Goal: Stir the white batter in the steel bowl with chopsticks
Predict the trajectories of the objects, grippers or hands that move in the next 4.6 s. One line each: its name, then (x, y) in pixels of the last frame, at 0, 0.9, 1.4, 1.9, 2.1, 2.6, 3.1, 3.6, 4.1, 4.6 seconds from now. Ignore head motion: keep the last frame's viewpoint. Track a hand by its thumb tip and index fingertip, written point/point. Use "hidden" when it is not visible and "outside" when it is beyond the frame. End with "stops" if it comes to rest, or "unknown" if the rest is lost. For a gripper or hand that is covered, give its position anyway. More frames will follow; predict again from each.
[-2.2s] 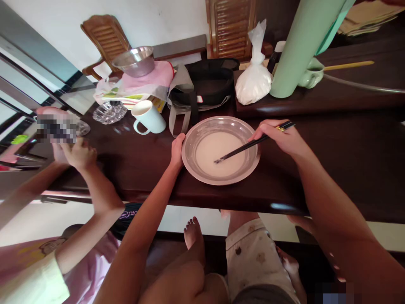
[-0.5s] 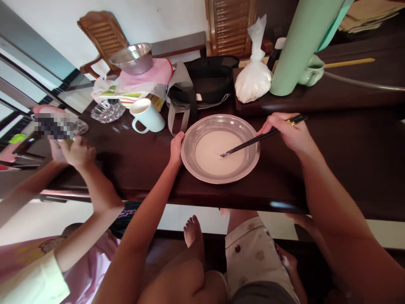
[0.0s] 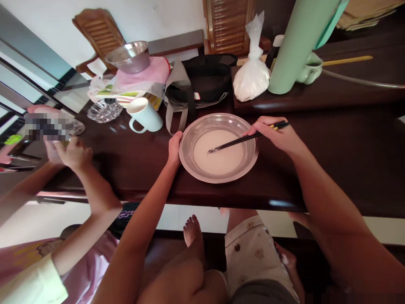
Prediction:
pair of black chopsticks: (249, 138) (252, 134) (259, 131) (266, 132) (248, 137) (252, 133) (260, 130) (265, 132) (267, 133) (264, 136)
right hand: (256, 123)/(252, 134) (257, 122)/(252, 132) (263, 118)/(257, 129) (269, 114)/(263, 129) (256, 125)/(251, 135) (257, 124)/(252, 132) (264, 117)/(258, 128) (267, 116)/(262, 130) (269, 116)/(265, 131) (266, 118)/(262, 134)

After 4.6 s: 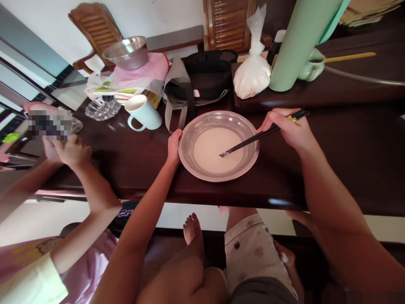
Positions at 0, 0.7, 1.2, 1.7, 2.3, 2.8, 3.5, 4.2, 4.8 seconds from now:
pair of black chopsticks: (264, 133) (250, 135) (252, 134) (253, 133) (266, 132) (260, 135) (256, 130) (244, 135) (260, 130)
right hand: (266, 115)/(262, 131) (254, 124)/(250, 134) (255, 122)/(252, 131) (256, 121)/(252, 132) (267, 114)/(261, 129) (264, 117)/(260, 133) (263, 117)/(257, 129) (253, 123)/(248, 134) (270, 109)/(262, 128)

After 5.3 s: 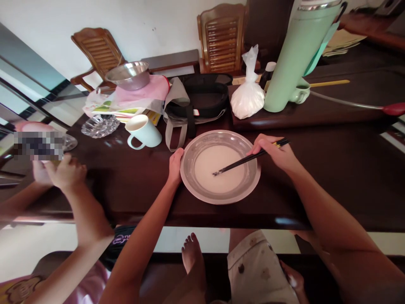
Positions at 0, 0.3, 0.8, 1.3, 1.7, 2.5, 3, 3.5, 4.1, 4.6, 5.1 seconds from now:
pair of black chopsticks: (251, 157) (263, 151) (253, 158) (247, 154) (246, 155) (248, 152) (261, 150) (255, 157) (259, 151) (259, 155) (246, 155)
right hand: (259, 141)/(254, 154) (271, 132)/(265, 148) (260, 140)/(256, 154) (256, 143)/(251, 152) (256, 143)/(252, 153) (258, 140)/(253, 150) (268, 133)/(263, 148) (261, 140)/(258, 154) (265, 136)/(261, 150) (264, 138)/(260, 152) (256, 145)/(252, 154)

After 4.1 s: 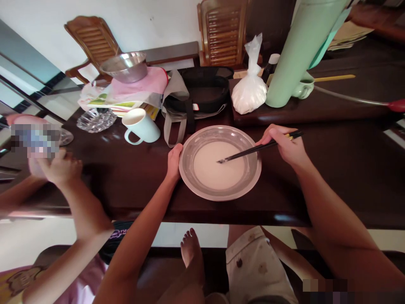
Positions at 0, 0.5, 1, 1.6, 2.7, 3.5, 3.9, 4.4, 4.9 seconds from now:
pair of black chopsticks: (260, 147) (260, 152) (247, 151) (264, 148) (263, 148) (259, 151) (255, 152) (253, 146) (260, 149)
right hand: (267, 131)/(262, 146) (265, 133)/(261, 148) (257, 140)/(252, 150) (269, 130)/(264, 145) (268, 131)/(263, 145) (264, 133)/(260, 148) (261, 136)/(257, 149) (261, 135)/(257, 145) (265, 133)/(261, 146)

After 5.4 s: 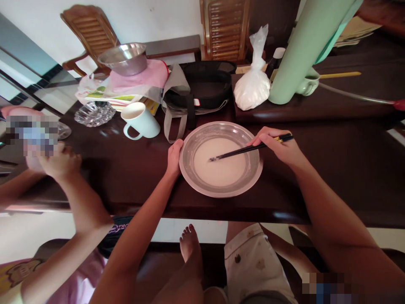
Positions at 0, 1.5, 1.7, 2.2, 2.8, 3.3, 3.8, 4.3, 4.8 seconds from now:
pair of black chopsticks: (251, 148) (261, 143) (255, 150) (257, 144) (252, 149) (261, 141) (263, 147) (250, 148) (262, 143)
right hand: (261, 135)/(257, 147) (266, 130)/(262, 142) (263, 134)/(259, 146) (265, 131)/(261, 142) (261, 135)/(258, 146) (269, 128)/(263, 140) (269, 129)/(264, 143) (259, 136)/(255, 146) (268, 129)/(264, 142)

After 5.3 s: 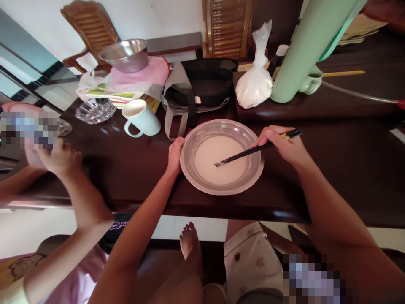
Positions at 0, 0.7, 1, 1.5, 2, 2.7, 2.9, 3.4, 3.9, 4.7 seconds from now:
pair of black chopsticks: (258, 149) (261, 148) (267, 145) (253, 148) (262, 140) (260, 142) (253, 148) (261, 143) (260, 149) (250, 149)
right hand: (264, 132)/(260, 145) (267, 131)/(262, 145) (271, 127)/(266, 142) (262, 134)/(258, 145) (269, 127)/(263, 140) (266, 129)/(262, 142) (261, 135)/(258, 145) (268, 129)/(263, 141) (266, 132)/(262, 146) (259, 138)/(256, 147)

